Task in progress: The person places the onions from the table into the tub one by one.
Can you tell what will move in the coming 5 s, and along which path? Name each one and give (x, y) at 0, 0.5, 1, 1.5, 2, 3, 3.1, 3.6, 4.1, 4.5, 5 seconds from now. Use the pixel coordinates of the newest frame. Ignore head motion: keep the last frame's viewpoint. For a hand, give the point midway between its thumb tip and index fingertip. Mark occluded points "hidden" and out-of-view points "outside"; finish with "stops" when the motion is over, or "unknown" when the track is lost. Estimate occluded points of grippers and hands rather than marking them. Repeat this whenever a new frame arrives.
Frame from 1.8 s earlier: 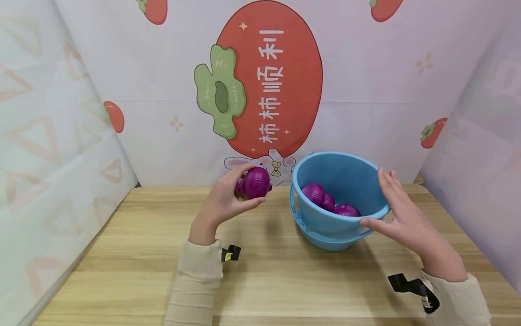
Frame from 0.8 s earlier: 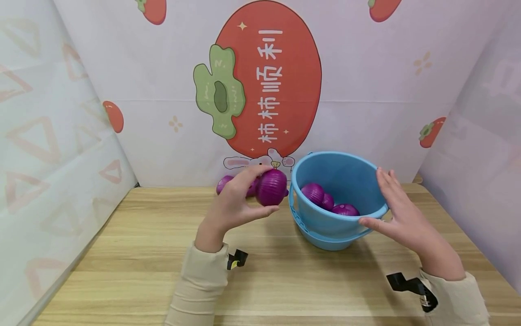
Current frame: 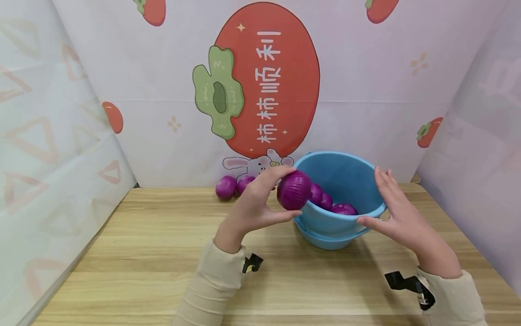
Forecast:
purple onion: (294, 190) (305, 185) (320, 184) (324, 188) (329, 205) stops
left hand: (298, 195) (308, 188) (325, 188) (329, 190) (330, 190) (315, 187) (313, 188) (300, 189) (284, 189) (268, 188) (259, 186)

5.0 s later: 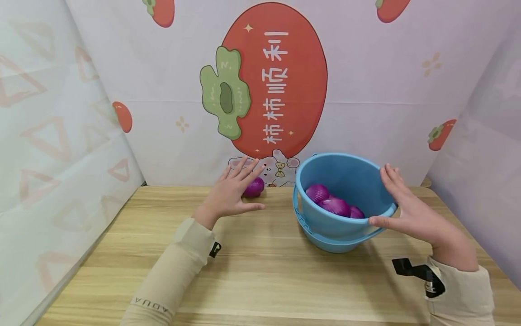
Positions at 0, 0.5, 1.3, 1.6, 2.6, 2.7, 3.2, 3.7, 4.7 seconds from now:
purple onion: (254, 187) (254, 187) (254, 187) (256, 185) (258, 195) (258, 196) (256, 199) (255, 197) (250, 193)
left hand: (265, 187) (263, 185) (265, 186) (265, 186) (266, 200) (265, 201) (262, 203) (261, 201) (257, 196)

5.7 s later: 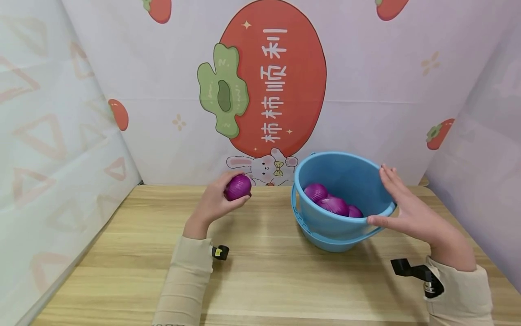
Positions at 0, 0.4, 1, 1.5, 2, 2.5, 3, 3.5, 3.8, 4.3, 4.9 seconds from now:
purple onion: (239, 187) (231, 185) (230, 183) (231, 182) (232, 183) (238, 185) (254, 189) (271, 190) (278, 189) (294, 186) (324, 186)
left hand: (247, 186) (240, 184) (239, 182) (240, 180) (241, 181) (249, 183) (264, 189) (282, 191) (289, 190) (307, 188) (336, 190)

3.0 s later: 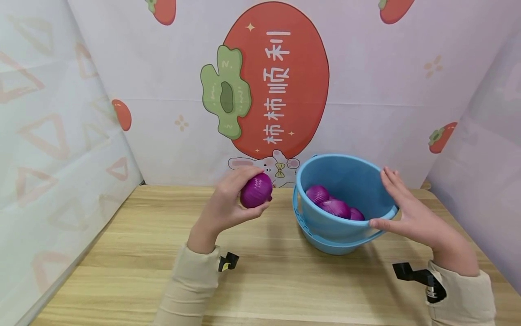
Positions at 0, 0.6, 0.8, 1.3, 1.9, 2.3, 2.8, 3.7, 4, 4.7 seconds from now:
purple onion: (256, 190) (273, 191) (280, 191) (296, 187) (326, 188) (339, 195) (351, 201) (346, 194) stops
left hand: (266, 191) (284, 193) (291, 192) (309, 190) (338, 192) (352, 200) (353, 202) (334, 202) (322, 197) (302, 190)

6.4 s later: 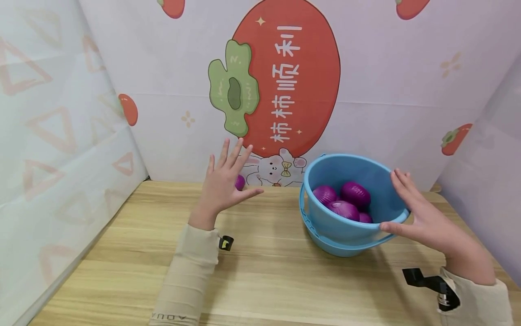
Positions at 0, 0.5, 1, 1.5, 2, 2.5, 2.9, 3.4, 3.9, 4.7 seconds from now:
purple onion: (239, 183) (239, 183) (239, 183) (239, 183) (238, 187) (236, 190) (234, 193) stops
left hand: (258, 168) (253, 176) (247, 179) (245, 183) (244, 187) (242, 192) (238, 193) stops

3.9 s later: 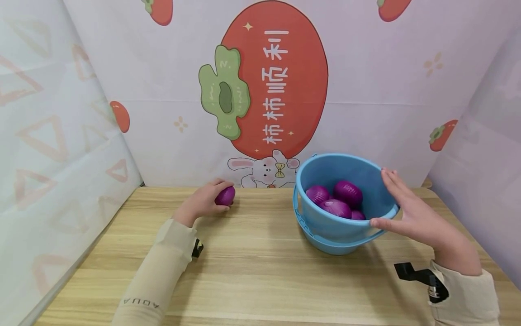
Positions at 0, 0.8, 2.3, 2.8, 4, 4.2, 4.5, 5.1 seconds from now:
purple onion: (225, 196) (226, 196) (232, 195) (241, 189) (290, 178) (300, 179) (311, 182) (328, 190)
left hand: (231, 198) (233, 199) (240, 198) (249, 192) (302, 182) (313, 183) (324, 187) (342, 194)

